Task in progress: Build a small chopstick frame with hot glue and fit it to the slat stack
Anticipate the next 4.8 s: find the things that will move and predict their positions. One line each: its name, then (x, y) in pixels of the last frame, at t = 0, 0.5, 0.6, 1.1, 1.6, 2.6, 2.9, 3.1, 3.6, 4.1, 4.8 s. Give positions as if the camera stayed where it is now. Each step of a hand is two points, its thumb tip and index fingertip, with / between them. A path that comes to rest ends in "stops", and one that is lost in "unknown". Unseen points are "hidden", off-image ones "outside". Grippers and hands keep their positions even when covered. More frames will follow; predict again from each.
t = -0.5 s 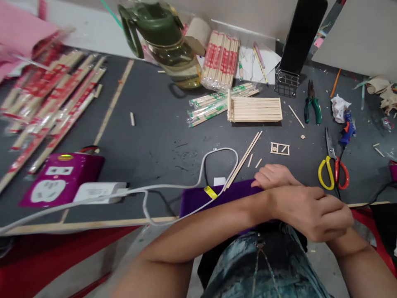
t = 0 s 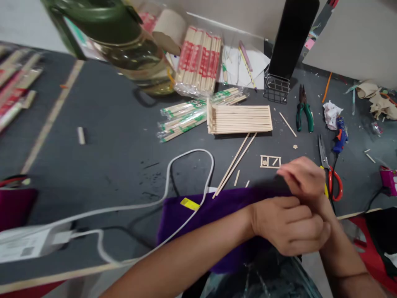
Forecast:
left hand: (315, 228)/(315, 235) (258, 168)/(264, 160) (260, 169)/(265, 160) (262, 165)/(266, 163) (262, 167)/(266, 162) (261, 163)/(266, 163) (260, 164)/(267, 163) (260, 164)/(267, 162) (262, 163)/(266, 163) (261, 163)/(265, 163) (264, 168)/(268, 159)
right hand: (277, 172)/(275, 174) (281, 159)/(278, 163) (280, 159)/(277, 163) (276, 160)/(270, 165) (285, 155)/(277, 153) (275, 155)/(269, 157) (278, 155)/(273, 158) (276, 159)/(272, 161) (275, 160)/(271, 163) (276, 160)/(272, 164) (294, 150)/(290, 151)

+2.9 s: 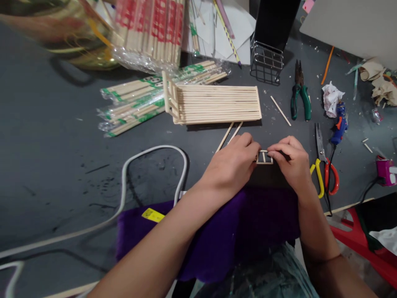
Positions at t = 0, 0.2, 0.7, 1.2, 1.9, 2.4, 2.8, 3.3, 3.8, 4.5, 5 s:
tiny wooden flower ornament: (290, 138) (290, 138) (290, 138) (290, 138) (290, 138) (290, 138) (290, 138) (290, 138) (290, 137) (262, 157) (262, 156)
right hand: (269, 150)/(264, 152) (267, 155)/(262, 156) (266, 155)/(262, 158) (267, 155)/(262, 159) (289, 144)/(284, 144) (265, 156)/(264, 158) (273, 153)/(269, 156) (297, 140)/(294, 139) (290, 140)/(287, 136) (262, 158)/(260, 154) (277, 159)/(267, 162)

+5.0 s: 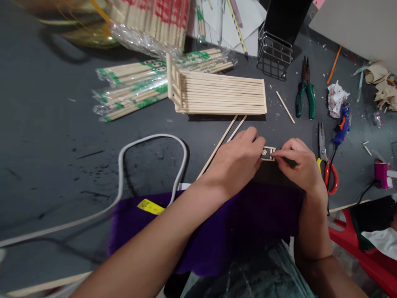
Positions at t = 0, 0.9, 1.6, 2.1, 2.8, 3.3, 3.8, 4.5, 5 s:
right hand: (279, 157)/(270, 158) (278, 156)/(268, 159) (275, 157)/(267, 161) (275, 155)/(266, 158) (267, 155)/(267, 155) (268, 154)/(267, 154) (268, 155)/(266, 154) (280, 152)/(278, 155) (271, 159)/(268, 161)

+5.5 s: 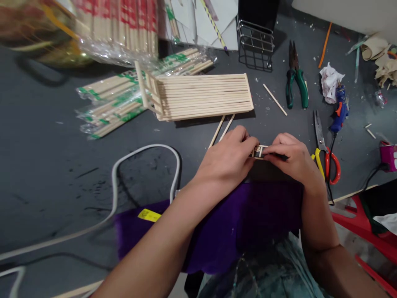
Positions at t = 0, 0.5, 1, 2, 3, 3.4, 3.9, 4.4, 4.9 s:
left hand: (247, 155)/(254, 150) (250, 155)/(255, 151) (247, 151)/(255, 149) (251, 148)/(255, 149) (249, 152)/(254, 151) (251, 160)/(256, 150) (252, 157)/(256, 151) (254, 156)/(258, 159) (253, 156)/(260, 158)
right hand: (265, 155)/(261, 156) (264, 155)/(261, 157) (261, 153)/(254, 152) (259, 153)/(255, 156) (270, 148)/(266, 152) (269, 152)/(266, 155) (263, 155)/(266, 157) stops

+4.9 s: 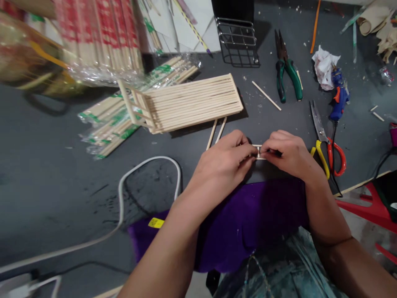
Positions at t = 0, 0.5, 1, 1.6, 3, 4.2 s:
short wooden crosspiece: (259, 152) hidden hidden (251, 152) (258, 151) (258, 152)
left hand: (250, 156)/(258, 157) (253, 155)/(260, 158) (252, 153)/(261, 158) (241, 145)/(252, 143) (249, 154)/(252, 150) (247, 154)/(253, 151)
right hand: (263, 152)/(264, 158) (262, 151)/(264, 156) (259, 152)/(256, 150) (256, 153)/(251, 150) (259, 153)/(262, 157) (255, 154)/(263, 158)

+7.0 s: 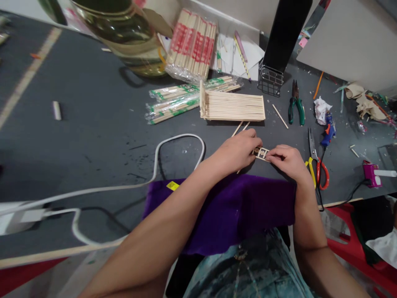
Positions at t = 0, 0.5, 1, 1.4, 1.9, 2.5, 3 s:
left hand: (253, 154)/(259, 152) (255, 154)/(259, 151) (254, 154)/(260, 151) (254, 154)/(260, 151) (255, 154)/(259, 151) (255, 152)/(261, 148) (248, 110)/(255, 112)
right hand: (267, 157)/(265, 160) (270, 154)/(266, 156) (272, 153)/(268, 155) (269, 155)/(265, 154) (266, 156)/(263, 155) (278, 149)/(274, 150) (361, 151)/(339, 161)

